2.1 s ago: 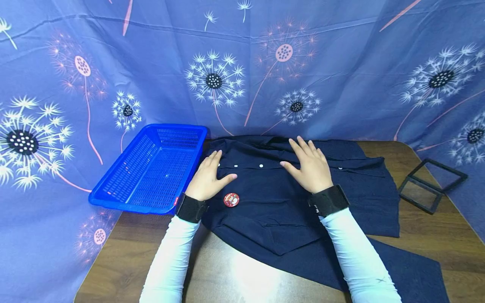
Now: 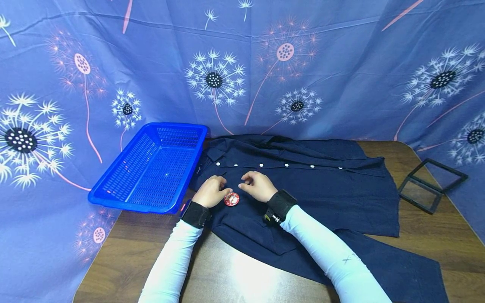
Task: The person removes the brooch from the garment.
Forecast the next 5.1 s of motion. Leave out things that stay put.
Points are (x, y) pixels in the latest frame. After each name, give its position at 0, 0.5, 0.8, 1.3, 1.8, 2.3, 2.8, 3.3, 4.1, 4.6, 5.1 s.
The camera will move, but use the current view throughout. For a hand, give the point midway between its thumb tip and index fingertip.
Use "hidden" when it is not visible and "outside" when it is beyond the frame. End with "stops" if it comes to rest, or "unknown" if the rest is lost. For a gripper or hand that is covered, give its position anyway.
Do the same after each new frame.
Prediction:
left hand: (232, 188) (233, 193) (233, 195) (233, 198) (233, 198) (233, 197) (233, 197) (233, 195) (234, 200) (236, 200) unknown
right hand: (245, 184) (244, 190) (244, 194) (244, 196) (243, 193) (241, 195) stops

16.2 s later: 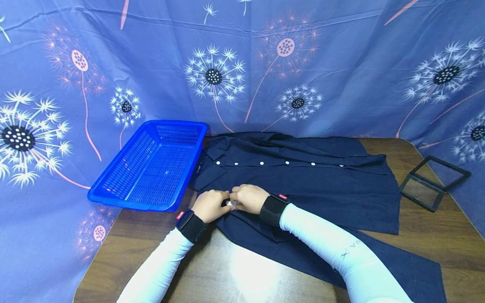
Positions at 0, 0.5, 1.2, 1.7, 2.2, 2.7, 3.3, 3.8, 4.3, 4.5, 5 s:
right hand: (237, 207) (238, 206) (242, 209) (241, 208) (242, 209) (241, 207) (238, 203) (239, 200) stops

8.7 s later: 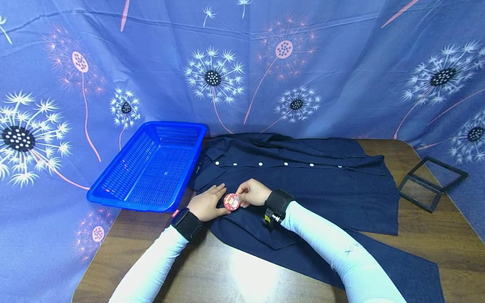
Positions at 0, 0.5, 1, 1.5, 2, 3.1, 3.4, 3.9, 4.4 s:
round red brooch: (232, 202) (232, 203) (239, 196) (249, 187) (264, 176) (293, 156) stops
left hand: (232, 202) (232, 202) (233, 201) (232, 201) (232, 201) (233, 201) (234, 197) (245, 185) (257, 173)
right hand: (242, 201) (242, 202) (248, 196) (259, 187) (274, 176) (305, 157) stops

